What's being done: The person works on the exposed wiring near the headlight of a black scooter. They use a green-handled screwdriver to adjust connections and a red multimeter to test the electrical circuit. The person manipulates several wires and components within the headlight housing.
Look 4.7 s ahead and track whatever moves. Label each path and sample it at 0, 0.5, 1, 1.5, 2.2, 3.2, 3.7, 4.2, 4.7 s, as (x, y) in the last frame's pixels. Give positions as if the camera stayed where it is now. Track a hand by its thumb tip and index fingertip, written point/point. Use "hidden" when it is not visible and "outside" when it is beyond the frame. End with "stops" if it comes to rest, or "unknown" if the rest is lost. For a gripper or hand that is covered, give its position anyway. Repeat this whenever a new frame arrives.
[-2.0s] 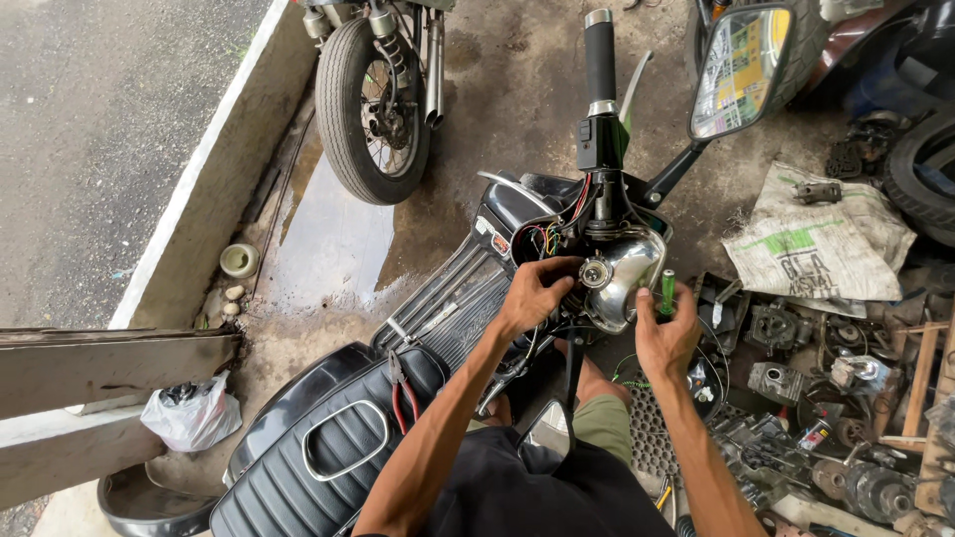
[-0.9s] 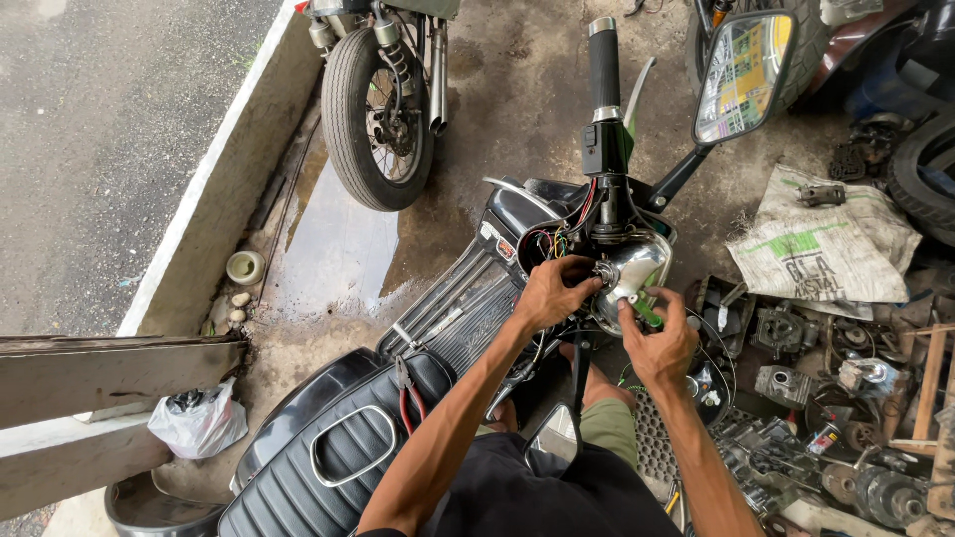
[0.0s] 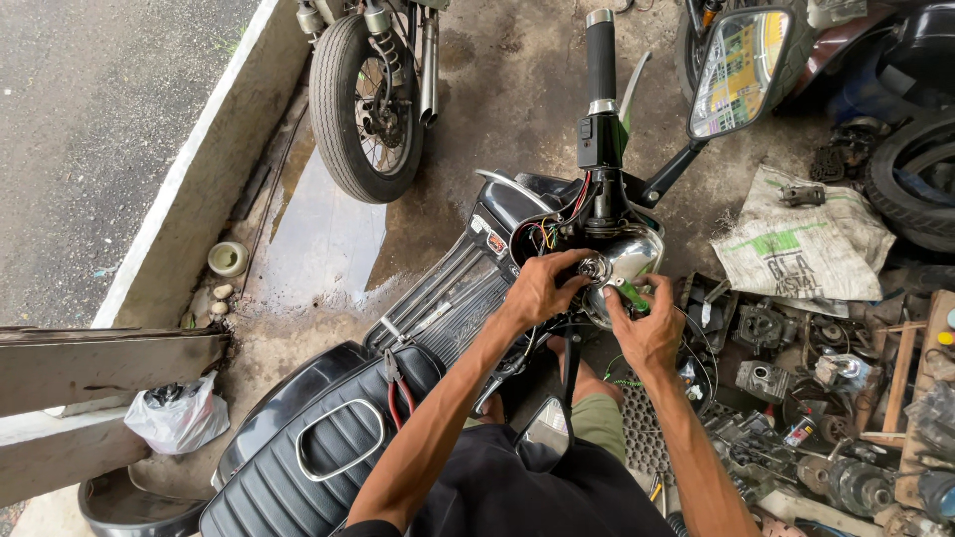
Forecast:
green-handled screwdriver: (633, 297) (633, 297) (634, 297) (634, 298) (632, 297) (633, 298) (633, 298) (637, 299) (655, 280)
left hand: (587, 278)/(599, 251) (591, 276)/(588, 263) (591, 277)/(581, 268) (584, 276)/(581, 256) (589, 281)/(594, 257) (589, 266)/(605, 234) (590, 271)/(604, 242) (591, 273)/(599, 248) (590, 277)/(597, 250)
right hand: (608, 291)/(635, 285) (607, 290)/(637, 287) (609, 291)/(636, 290) (608, 290)/(635, 292) (608, 290)/(634, 292) (611, 291)/(636, 295) (612, 290)/(636, 295) (613, 291)/(634, 292) (616, 275)/(670, 264)

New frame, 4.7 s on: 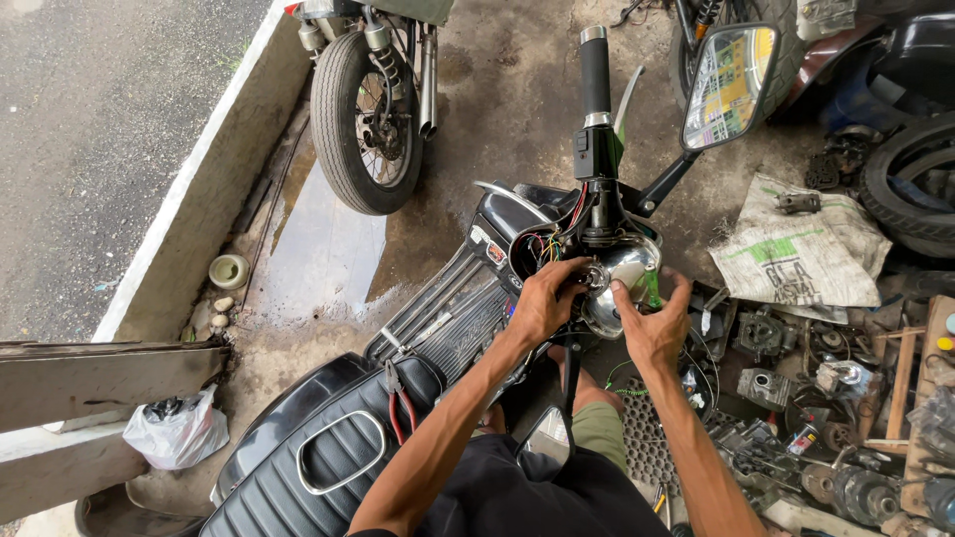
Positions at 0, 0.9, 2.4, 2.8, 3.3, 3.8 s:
right hand: (614, 285)/(666, 274) (614, 286)/(634, 297) stops

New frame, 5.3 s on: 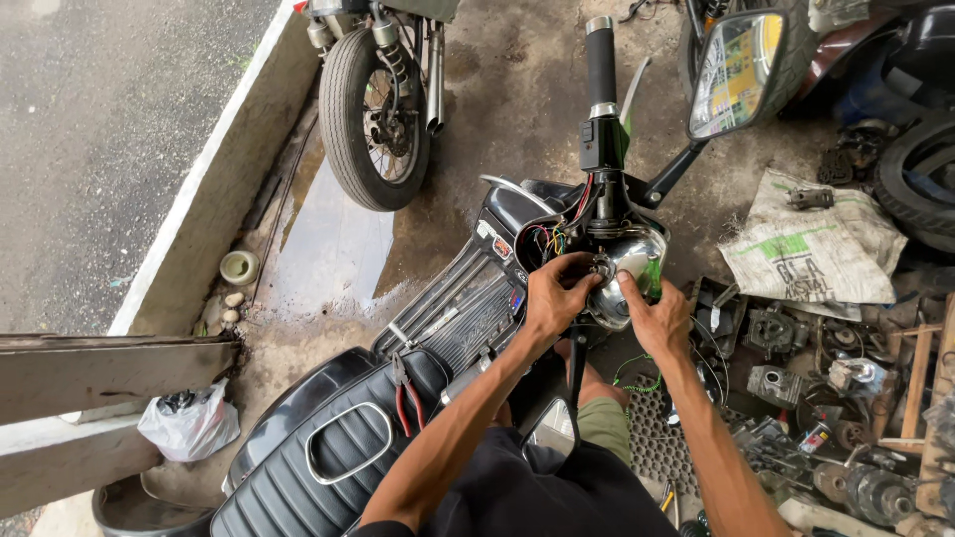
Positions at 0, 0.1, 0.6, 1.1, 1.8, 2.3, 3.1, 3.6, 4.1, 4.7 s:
left hand: (605, 280)/(598, 259) (602, 277)/(595, 260) (601, 276)/(591, 248) (571, 274)/(577, 255) (599, 266)/(596, 256) (600, 272)/(593, 258) (595, 275)/(584, 253) (599, 281)/(589, 251) (597, 277)/(589, 256) (600, 283)/(597, 263)
right hand: (621, 276)/(634, 295) (621, 276)/(635, 294) (621, 276)/(634, 296) (613, 275)/(641, 298) (617, 280)/(642, 306) (620, 283)/(641, 313) (618, 280)/(637, 305) stops

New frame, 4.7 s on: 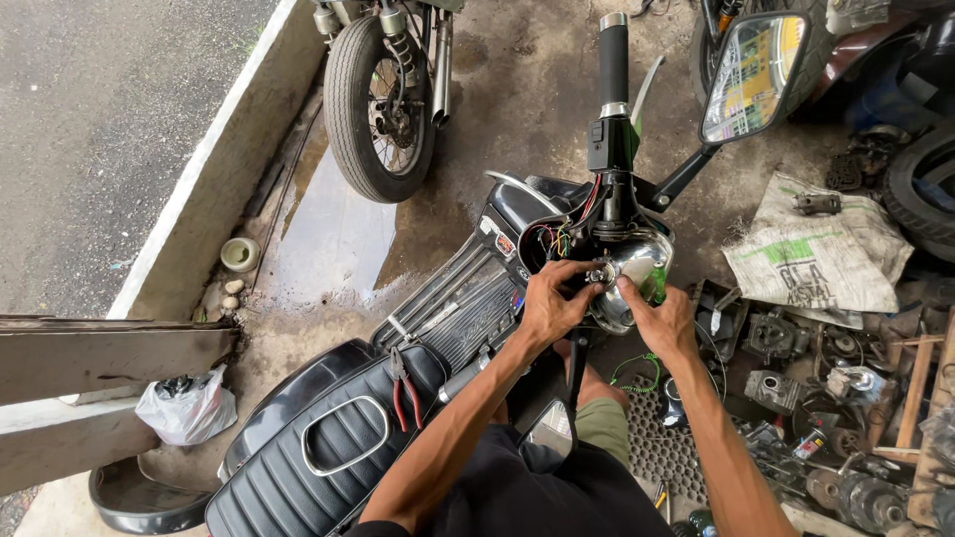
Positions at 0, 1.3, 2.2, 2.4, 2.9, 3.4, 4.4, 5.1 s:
green-handled screwdriver: (660, 286) (660, 273) (665, 270) (678, 277) (672, 280) (661, 287) (653, 305) (629, 327)
left hand: (603, 286)/(601, 266) (582, 287)/(587, 255) (596, 294)/(596, 259) (601, 294)/(596, 255) (592, 294)/(588, 256) (581, 292)/(585, 255) (576, 293)/(582, 268) (578, 348)/(581, 342)
right hand: (624, 284)/(638, 309) (624, 277)/(645, 300) (644, 279)/(647, 296) (663, 294)/(660, 284) (657, 287)/(648, 284) (647, 299)/(642, 295) (646, 319)/(637, 320) (625, 348)/(609, 345)

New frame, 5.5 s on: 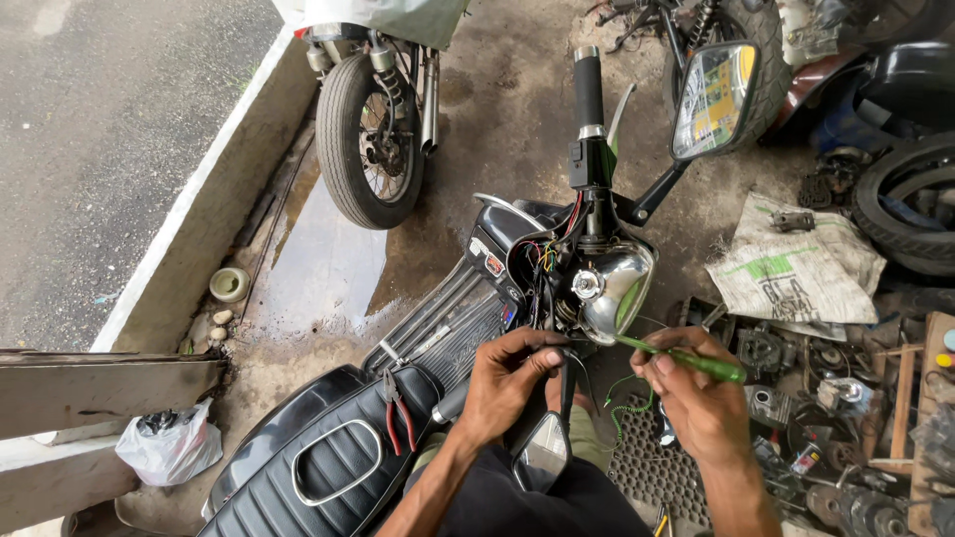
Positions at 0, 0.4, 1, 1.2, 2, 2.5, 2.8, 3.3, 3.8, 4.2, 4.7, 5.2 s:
green-handled screwdriver: (689, 359) (627, 365) (621, 372) (624, 373) hidden hidden hidden (618, 372) hidden hidden hidden hidden
black wire with small connector: (567, 346) (557, 335) (559, 332) (563, 337) (549, 331) (549, 334) (556, 337) (564, 344) (567, 356) (568, 379) (569, 397) (588, 389)
left hand: (562, 356)/(568, 342) (549, 344)/(560, 343) (548, 338)/(557, 339) (550, 344)/(557, 351) (535, 334)/(543, 344) (535, 338)/(545, 348) (541, 340)/(545, 357) (551, 346)/(553, 346) (563, 369)/(560, 357) (569, 384)/(564, 377) (574, 395)/(567, 400) (577, 385)/(572, 377)
right hand: (664, 366)/(657, 350) (639, 389)/(621, 362) (595, 368)/(584, 334) (595, 363)/(587, 331) (595, 359)/(568, 326) (587, 356)/(566, 330) (597, 361)/(580, 331) (594, 358)/(590, 334) (576, 368)/(575, 348) (578, 386)/(573, 368) (582, 412)/(579, 402) (600, 405)/(599, 382)

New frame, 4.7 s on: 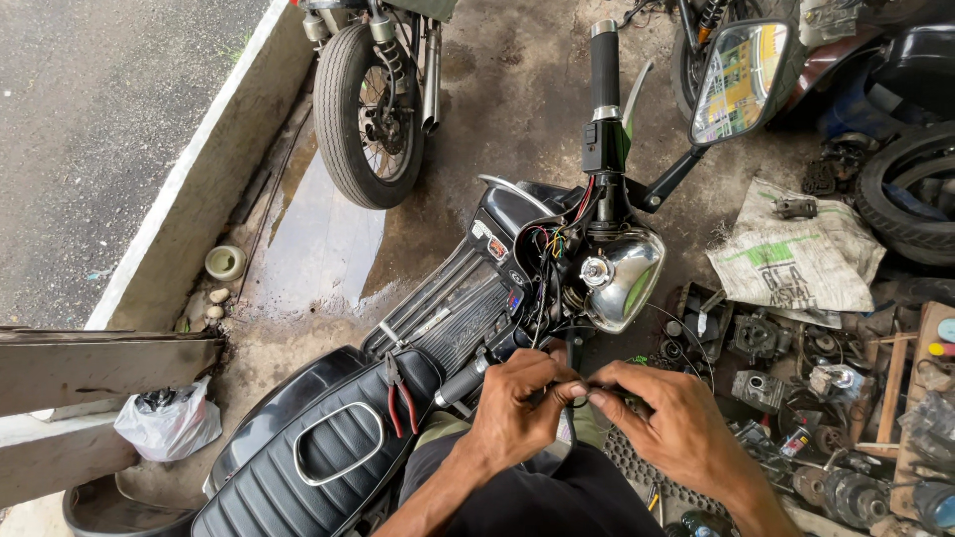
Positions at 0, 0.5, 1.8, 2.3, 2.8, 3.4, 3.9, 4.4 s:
green-handled screwdriver: hidden hidden (563, 251) (560, 235) (564, 233) stops
black wire with small connector: (583, 388) (601, 380) (478, 321) (471, 324) (523, 310) (569, 315) (569, 277) (575, 269)
left hand: (590, 388)/(582, 391) (591, 377)/(587, 368) (483, 329)/(486, 334) (474, 334)/(478, 336) (526, 316)/(523, 314) (570, 323)/(570, 315) (579, 293)/(580, 285) (576, 277)/(577, 270)
right hand: (596, 403)/(592, 392) (613, 395)/(611, 372) (571, 256)/(570, 252) (569, 232)/(570, 234) (508, 214)/(519, 223) (572, 324)/(567, 299) (619, 279)/(608, 272) (611, 250)/(606, 246)

